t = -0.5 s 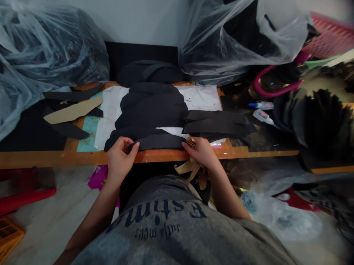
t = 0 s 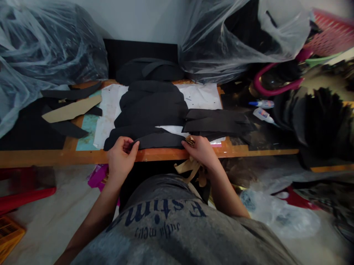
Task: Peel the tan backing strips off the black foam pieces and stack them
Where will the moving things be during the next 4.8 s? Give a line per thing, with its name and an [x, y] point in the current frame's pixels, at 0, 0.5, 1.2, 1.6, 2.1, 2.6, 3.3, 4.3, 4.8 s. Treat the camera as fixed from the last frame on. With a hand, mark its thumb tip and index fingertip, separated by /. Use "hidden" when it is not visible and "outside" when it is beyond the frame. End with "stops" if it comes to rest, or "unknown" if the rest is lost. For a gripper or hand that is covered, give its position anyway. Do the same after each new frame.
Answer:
curved black foam strip: [159, 140] [157, 141] [158, 141] [159, 141] [163, 142] [162, 141] [156, 139] [149, 139] [150, 140]
bunch of tan backing strips: [192, 167] [192, 166] [198, 163] [202, 163] [203, 164] [177, 166] [161, 164] [157, 166] [157, 166]
left hand: [138, 143]/[133, 143] [141, 146]/[117, 131] [142, 151]/[138, 140] [143, 151]/[138, 139] [143, 151]/[135, 138] [137, 152]/[135, 143] [127, 147]/[128, 144] [127, 144]/[127, 146] [129, 143]/[126, 144]
right hand: [183, 142]/[187, 148] [183, 142]/[186, 146] [180, 141]/[189, 143] [180, 142]/[192, 142] [194, 137]/[197, 146] [154, 154]/[154, 148] [170, 137]/[168, 140] [144, 161]/[147, 144] [145, 157]/[146, 144]

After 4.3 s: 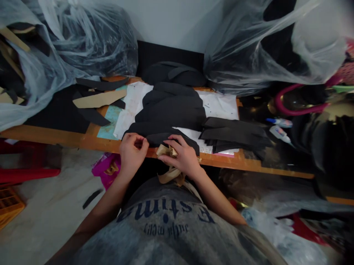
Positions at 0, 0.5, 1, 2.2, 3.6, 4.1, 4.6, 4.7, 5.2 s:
stack of black foam pieces: [235, 135] [235, 135] [235, 135] [234, 137] [264, 136] [258, 139] [256, 144] [257, 145] [254, 148]
left hand: [145, 139]/[144, 141] [146, 139]/[143, 139] [157, 154]/[159, 138] [219, 135]/[222, 118] [237, 144]/[257, 117] [234, 145]/[250, 117] [228, 149]/[246, 127] [228, 149]/[246, 127] [223, 154]/[246, 125]
right hand: [159, 158]/[163, 142] [160, 155]/[163, 142] [173, 161]/[172, 154] [235, 130]/[237, 123] [259, 149]/[273, 128] [250, 152]/[277, 125] [285, 142]/[269, 134] [280, 142]/[262, 140] [270, 142]/[262, 131]

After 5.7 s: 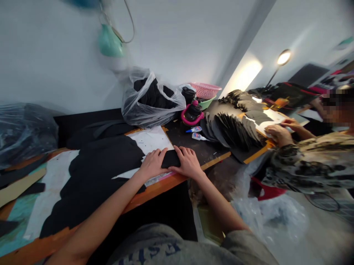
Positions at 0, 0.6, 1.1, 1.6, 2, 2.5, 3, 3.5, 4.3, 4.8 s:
stack of black foam pieces: [171, 158] [165, 133] [162, 133] [168, 134] stops
black foam strip with tan backing: [17, 188] [17, 188] outside [14, 207] [10, 209] [42, 246] [60, 222] [74, 235] [95, 198] [98, 196]
bunch of tan backing strips: hidden hidden hidden hidden hidden hidden [124, 197] [136, 223] [138, 217] [139, 216]
left hand: [170, 168]/[167, 148] [136, 162]/[128, 145] [19, 192]/[11, 187] [43, 198]/[36, 191] [25, 206]/[39, 188] [88, 229]/[99, 216] [29, 238]/[19, 245] [97, 216]/[107, 203] [82, 211]/[76, 208] [86, 209]/[85, 204]
right hand: [170, 167]/[174, 145] [169, 137]/[168, 121] [157, 136]/[161, 124] [109, 182]/[107, 181] [97, 197]/[91, 185] [96, 234]/[110, 226] [141, 179]/[148, 183] [116, 218]/[120, 203] [132, 188]/[139, 187] [134, 186]/[140, 187]

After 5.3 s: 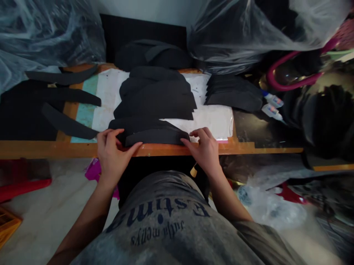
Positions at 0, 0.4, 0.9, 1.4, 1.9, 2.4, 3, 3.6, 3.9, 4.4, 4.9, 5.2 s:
black foam strip with tan backing: [158, 136] [155, 135] [216, 121] [224, 121] [225, 122] [231, 122] stops
curved black foam strip: [66, 124] [66, 124] [67, 124] [67, 124] [71, 133] [124, 140] [152, 163] [157, 163] [161, 166] [160, 166] [155, 166] [158, 169]
bunch of tan backing strips: [194, 172] [192, 175] [247, 159] [240, 159] [232, 158] [184, 183] [179, 188] [189, 190] [191, 190] [189, 189] [186, 190] [190, 189]
left hand: [138, 141]/[123, 129] [132, 141]/[126, 141] [92, 134]/[75, 121] [92, 138]/[90, 129] [75, 144]/[65, 126] [147, 161]/[157, 154] [149, 164]/[154, 164] [158, 167]/[165, 163] [158, 169]/[164, 170] [162, 167]/[170, 165] [159, 166]/[164, 162] [159, 166]/[164, 166]
right hand: [183, 138]/[189, 137] [178, 142]/[180, 136] [238, 120]/[238, 120] [205, 122]/[203, 110] [225, 117]/[225, 112] [159, 153]/[160, 153] [172, 148]/[176, 155] [160, 158]/[164, 162] [164, 159]/[168, 164] [169, 158]/[172, 165] [165, 160]/[167, 167] [164, 164]/[167, 163]

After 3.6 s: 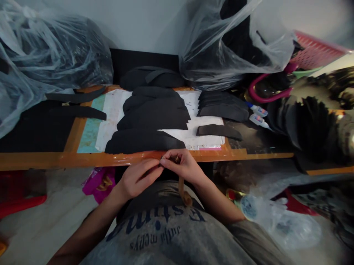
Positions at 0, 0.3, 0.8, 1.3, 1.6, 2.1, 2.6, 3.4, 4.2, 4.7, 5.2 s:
curved black foam strip: [155, 169] [159, 172] [158, 173] [154, 173] [157, 176] [156, 166] [156, 154] [155, 142] [158, 143] [161, 146] [207, 134]
bunch of tan backing strips: [184, 191] [186, 192] [183, 191] [182, 192] [185, 192] [181, 184] [212, 162] [187, 169] [194, 165] [197, 174] [239, 161]
left hand: [156, 173]/[162, 169] [156, 175]/[162, 176] [159, 173]/[166, 170] [157, 172]/[161, 168] [156, 172]/[162, 172] [148, 169]/[153, 168] [129, 154]/[127, 153] [134, 144]/[130, 145] [138, 145]/[131, 144] [145, 149]/[139, 135] [91, 126]/[94, 113]
right hand: [157, 162]/[161, 168] [161, 165]/[165, 169] [165, 163]/[168, 170] [162, 164]/[164, 172] [161, 168]/[164, 168] [171, 154]/[170, 157] [212, 138]/[215, 138] [174, 141]/[179, 146] [175, 143]/[187, 144] [181, 150]/[185, 149] [227, 136]/[225, 131]

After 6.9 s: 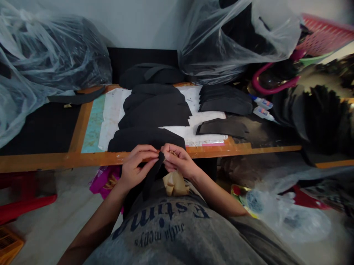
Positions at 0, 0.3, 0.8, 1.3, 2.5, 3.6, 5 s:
curved black foam strip: [153, 173] [154, 171] [150, 148] hidden [154, 141] [154, 142] [208, 127]
curved black foam strip: [77, 99] [77, 99] [77, 99] [77, 99] [77, 99] [77, 99] [86, 99]
bunch of tan backing strips: [175, 183] [175, 182] [180, 165] [197, 165] [189, 166] [193, 165] [259, 169]
left hand: [155, 158]/[159, 153] [155, 157]/[159, 152] [130, 151]/[126, 151] unknown
right hand: [164, 154]/[167, 158] [165, 152]/[167, 158] [185, 136]/[184, 140] [185, 151]/[188, 152] [178, 143]/[182, 144] [179, 143]/[184, 142] [268, 129]/[267, 133]

